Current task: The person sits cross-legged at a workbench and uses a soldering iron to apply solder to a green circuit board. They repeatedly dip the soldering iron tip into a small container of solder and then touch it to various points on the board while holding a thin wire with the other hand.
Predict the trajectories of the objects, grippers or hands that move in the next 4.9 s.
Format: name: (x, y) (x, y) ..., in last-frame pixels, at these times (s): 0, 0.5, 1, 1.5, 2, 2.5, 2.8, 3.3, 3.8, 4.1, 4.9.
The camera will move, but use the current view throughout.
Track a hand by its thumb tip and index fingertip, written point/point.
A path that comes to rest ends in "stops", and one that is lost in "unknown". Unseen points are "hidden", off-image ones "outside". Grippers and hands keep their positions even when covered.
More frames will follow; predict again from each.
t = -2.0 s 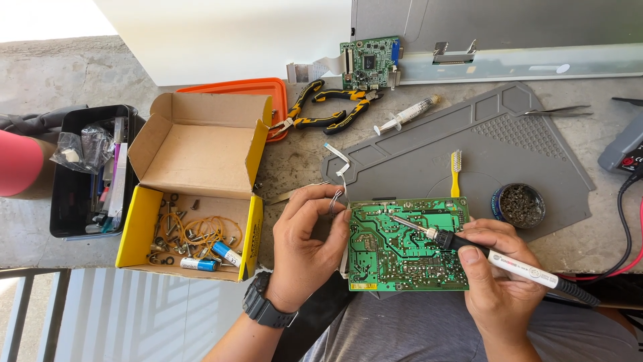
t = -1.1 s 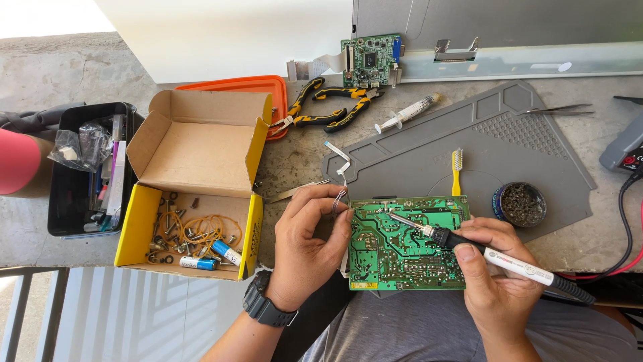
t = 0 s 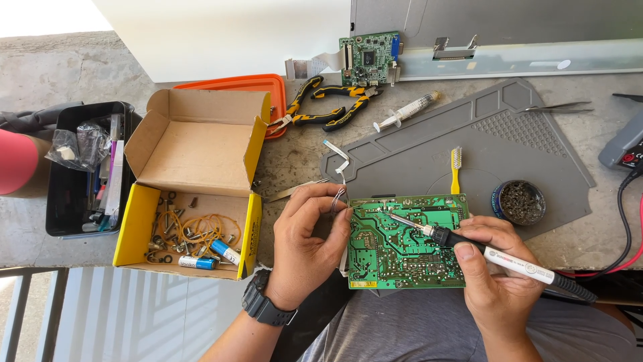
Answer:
soldering iron with white and black handle: (488, 253) (490, 253) (489, 252) (487, 252) (490, 252) (487, 251) (503, 247) (491, 255) stops
right hand: (464, 243)/(465, 233) (467, 243)/(469, 234) (465, 242)/(467, 232) (462, 241)/(463, 232) (467, 241)/(468, 232) (464, 240)/(465, 232) (488, 246)/(487, 232) (467, 245)/(464, 235) stops

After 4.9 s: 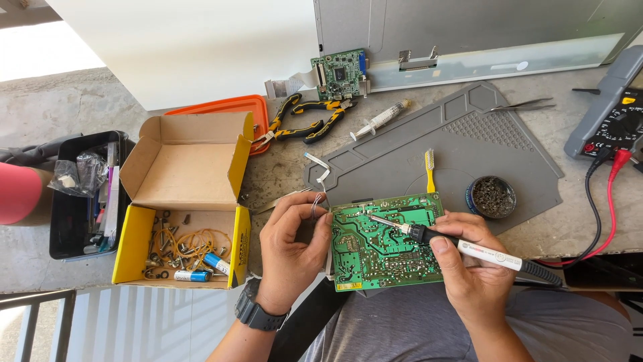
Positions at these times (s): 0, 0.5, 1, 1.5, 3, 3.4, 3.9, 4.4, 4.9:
soldering iron with white and black handle: (462, 246) (621, 236) outside (608, 226) outside outside outside outside outside
left hand: (327, 214)/(325, 216) (328, 213)/(328, 216) (325, 213)/(324, 214) (324, 212)/(322, 214) (452, 174)/(446, 180) (461, 170)/(456, 179) (458, 171)/(456, 178) (457, 170)/(456, 174) (478, 165)/(465, 173)
right hand: (440, 238)/(438, 230) (589, 217)/(605, 203) outside (572, 210)/(572, 209) outside outside outside outside (636, 264)/(638, 259)

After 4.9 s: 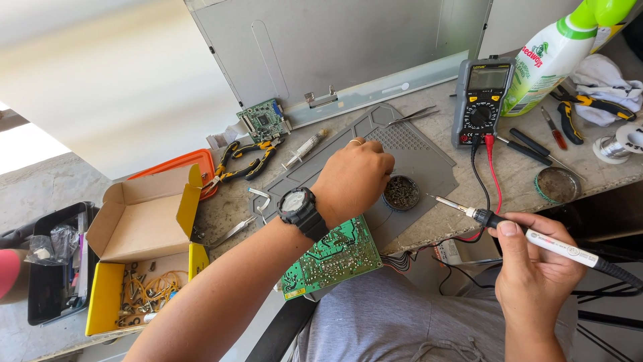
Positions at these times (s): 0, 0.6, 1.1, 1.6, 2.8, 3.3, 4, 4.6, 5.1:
soldering iron with white and black handle: (529, 235) (446, 234) (390, 222) (390, 227) (387, 227) (386, 227) (385, 226) stops
small coil of solder wire: hidden (262, 191) (266, 223) (276, 221) (278, 221) (279, 220) (280, 219) (277, 218) (271, 218)
left hand: (385, 170)/(378, 178) (277, 201)/(275, 201) (277, 235)/(272, 237) (282, 234)/(276, 236) stops
right hand: (508, 222)/(512, 219) (431, 231)/(428, 223) (373, 217)/(377, 218) (372, 223)/(379, 221) (369, 223)/(376, 220) (369, 222)/(376, 220) (367, 223)/(373, 220) (364, 225)/(372, 220) (361, 223)/(366, 220)

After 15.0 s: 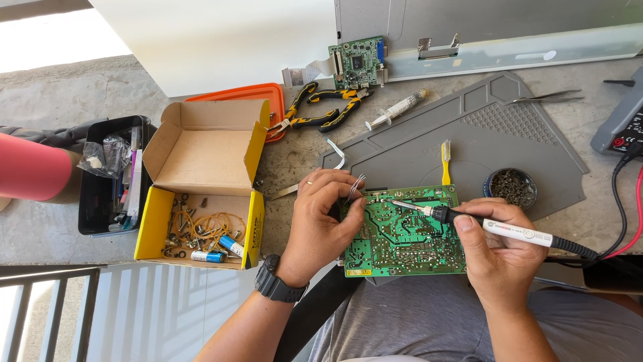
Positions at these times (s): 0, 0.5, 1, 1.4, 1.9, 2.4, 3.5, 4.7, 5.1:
soldering iron with white and black handle: (488, 225) (489, 226) (499, 226) (585, 256) (548, 254) (512, 233) (497, 244) stops
small coil of solder wire: (357, 183) (357, 184) (355, 184) (339, 183) (332, 188) (350, 186) (363, 206) stops
left hand: (362, 199)/(358, 203) (362, 199)/(358, 203) (362, 199)/(356, 204) (351, 194)/(348, 199) (342, 196)/(340, 191) (359, 197)/(357, 190) (363, 220)/(357, 221) stops
right hand: (464, 215)/(467, 214) (464, 215)/(467, 214) (475, 215)/(478, 213) (567, 254)/(576, 236) (527, 248)/(531, 235) (489, 223)/(493, 221) (472, 237)/(476, 233) (467, 233)/(470, 230) (468, 233)/(470, 230)

